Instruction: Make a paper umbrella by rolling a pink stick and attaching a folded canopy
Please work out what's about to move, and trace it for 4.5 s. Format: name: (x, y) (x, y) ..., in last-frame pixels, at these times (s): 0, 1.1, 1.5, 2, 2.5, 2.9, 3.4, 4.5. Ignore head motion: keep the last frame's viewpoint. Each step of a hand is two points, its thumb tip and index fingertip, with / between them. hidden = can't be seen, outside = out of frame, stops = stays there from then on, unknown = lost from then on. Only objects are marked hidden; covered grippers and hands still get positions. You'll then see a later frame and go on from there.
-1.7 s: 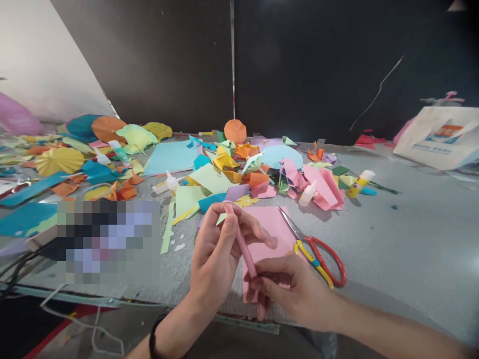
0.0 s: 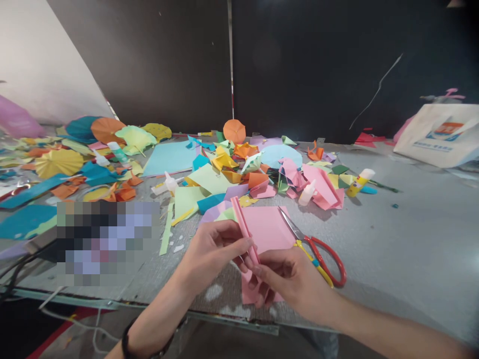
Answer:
rolled pink paper stick: (245, 233) (254, 254) (251, 256) (251, 259) (250, 256) (251, 257) (250, 260) (240, 265)
flat pink paper sheet: (269, 242) (269, 242) (299, 259) (309, 260) stops
red and yellow scissors: (311, 248) (311, 248) (333, 260) (350, 255) stops
small white glue bottle with yellow label: (308, 193) (308, 193) (308, 193) (305, 192) (309, 184) (302, 186) (297, 192) (272, 230)
left hand: (261, 240)/(254, 246) (262, 258)/(253, 258) (258, 262)/(251, 263) (255, 259)/(257, 243) (255, 256)/(256, 249) (255, 257)/(258, 255) (251, 260)/(258, 258) (243, 266)/(254, 250)

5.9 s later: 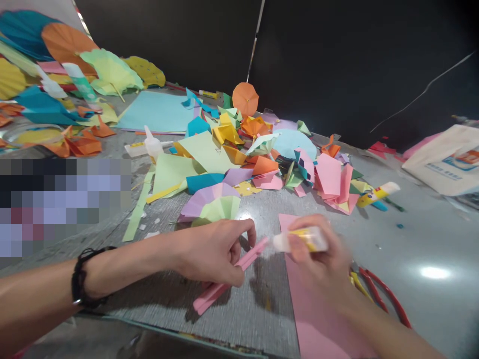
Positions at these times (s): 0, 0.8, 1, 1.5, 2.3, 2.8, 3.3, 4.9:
rolled pink paper stick: (233, 274) (233, 273) (233, 272) (233, 274) (239, 277) (243, 277) stops
small white glue bottle with yellow label: (299, 240) (297, 233) (297, 230) (304, 232) (291, 236) (288, 238) (288, 238) (301, 226)
left hand: (235, 281)/(252, 253) (235, 282)/(252, 253) (234, 283)/(251, 254) (235, 282)/(251, 254) (241, 284)/(258, 255) (245, 285)/(265, 253) (245, 283)/(267, 254) (247, 282)/(268, 250)
right hand: (288, 235)/(292, 238) (280, 229)/(289, 233) (282, 227)/(288, 235) (288, 225)/(287, 233) (288, 223)/(281, 240) (283, 226)/(276, 242) (282, 226)/(276, 242) (293, 218)/(287, 230)

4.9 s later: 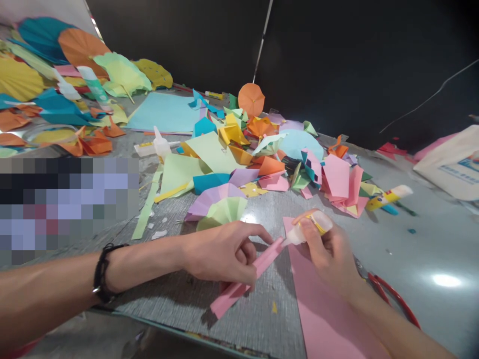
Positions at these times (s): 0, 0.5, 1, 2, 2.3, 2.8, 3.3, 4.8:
rolled pink paper stick: (250, 275) (250, 274) (249, 274) (258, 272) (258, 272) (258, 272) (260, 271) (265, 272)
small white glue bottle with yellow label: (308, 228) (310, 227) (321, 228) (315, 238) (311, 249) (324, 230) (319, 239) (310, 262)
left hand: (253, 283)/(273, 252) (252, 283)/(273, 251) (251, 283)/(272, 253) (261, 283)/(281, 246) (260, 282)/(283, 247) (263, 282)/(283, 246) (260, 281)/(282, 246) (271, 278)/(285, 242)
right hand: (300, 220)/(293, 232) (301, 219)/(297, 230) (316, 217)/(307, 228) (302, 232)/(295, 239) (295, 243)/(289, 246) (312, 222)/(308, 228) (305, 232)/(300, 237) (294, 254)/(289, 262)

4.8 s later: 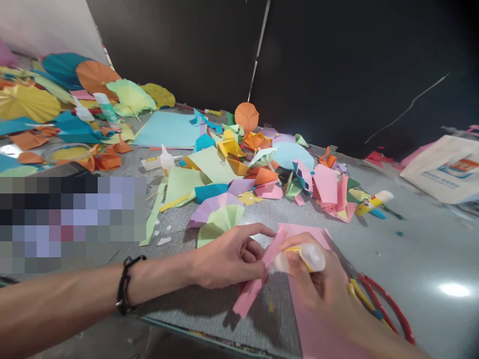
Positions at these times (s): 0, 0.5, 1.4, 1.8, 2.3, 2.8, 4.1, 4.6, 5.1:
rolled pink paper stick: (261, 272) (263, 272) (262, 270) (263, 270) (263, 265) (263, 259) (262, 261) stops
small white glue bottle with yellow label: (299, 259) (300, 264) (308, 256) (301, 260) (295, 268) (290, 282) (315, 232) (314, 229) (313, 224)
left hand: (267, 277)/(279, 245) (267, 278)/(279, 246) (270, 275)/(279, 244) (268, 277)/(279, 243) (270, 270)/(278, 237) (269, 263)/(277, 232) (268, 263)/(274, 233) (270, 261)/(273, 233) (266, 265)/(274, 233)
right hand: (285, 252)/(282, 261) (283, 256)/(279, 268) (294, 250)/(289, 256) (285, 255)/(286, 263) (281, 260)/(285, 277) (275, 274)/(268, 293) (316, 221)/(303, 228) (314, 218)/(307, 224) (311, 212)/(309, 220)

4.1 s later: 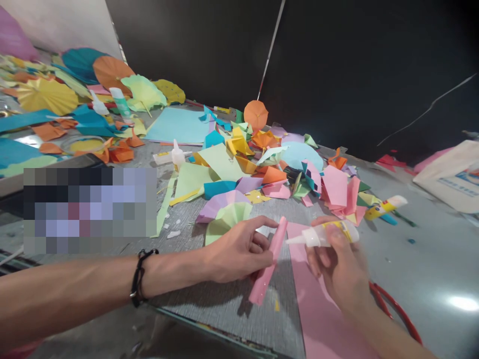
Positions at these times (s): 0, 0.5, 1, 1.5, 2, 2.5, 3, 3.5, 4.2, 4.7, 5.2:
rolled pink paper stick: (269, 260) (268, 260) (268, 261) (268, 262) (269, 263) (268, 263) (268, 263) (268, 263) (268, 263) (268, 267) (267, 270)
small white glue bottle with yellow label: (326, 234) (325, 232) (324, 226) (323, 220) (328, 202) (320, 199) (319, 203) (312, 204) stops
left hand: (276, 262)/(282, 233) (277, 261)/(281, 233) (274, 264)/(281, 232) (273, 266)/(281, 233) (275, 269)/(283, 236) (274, 267)/(281, 233) (274, 267)/(282, 233) (274, 266)/(282, 233) (276, 267)/(282, 233) (280, 271)/(286, 238) (278, 273)/(286, 243)
right hand: (328, 223)/(313, 229) (326, 220)/(317, 225) (322, 214)/(319, 221) (322, 208)/(320, 217) (331, 199)/(328, 206) (312, 205)/(310, 200) (305, 205)/(306, 203) (302, 209)/(301, 204) (326, 212)/(329, 200) (289, 224)/(280, 230) (286, 227)/(286, 244)

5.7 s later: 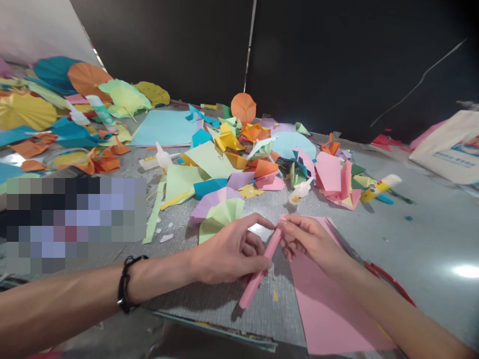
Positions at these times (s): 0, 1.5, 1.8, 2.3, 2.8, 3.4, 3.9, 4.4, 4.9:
rolled pink paper stick: (263, 263) (265, 262) (264, 264) (267, 260) (273, 253) (276, 246) (276, 240) (277, 232) (284, 226)
left hand: (276, 265)/(276, 234) (279, 272)/(266, 269) (281, 273)/(266, 268) (282, 264)/(266, 271) (282, 263)/(264, 275) (280, 262)/(264, 270) (276, 252)/(272, 253) (272, 239)/(273, 243) (274, 239)/(275, 244)
right hand: (277, 219)/(282, 239) (285, 215)/(288, 241) (283, 220)/(301, 248) (286, 216)/(307, 244) (292, 211)/(312, 237) (295, 208)/(311, 234) (296, 206)/(309, 233) (299, 204)/(306, 229) (296, 207)/(295, 221)

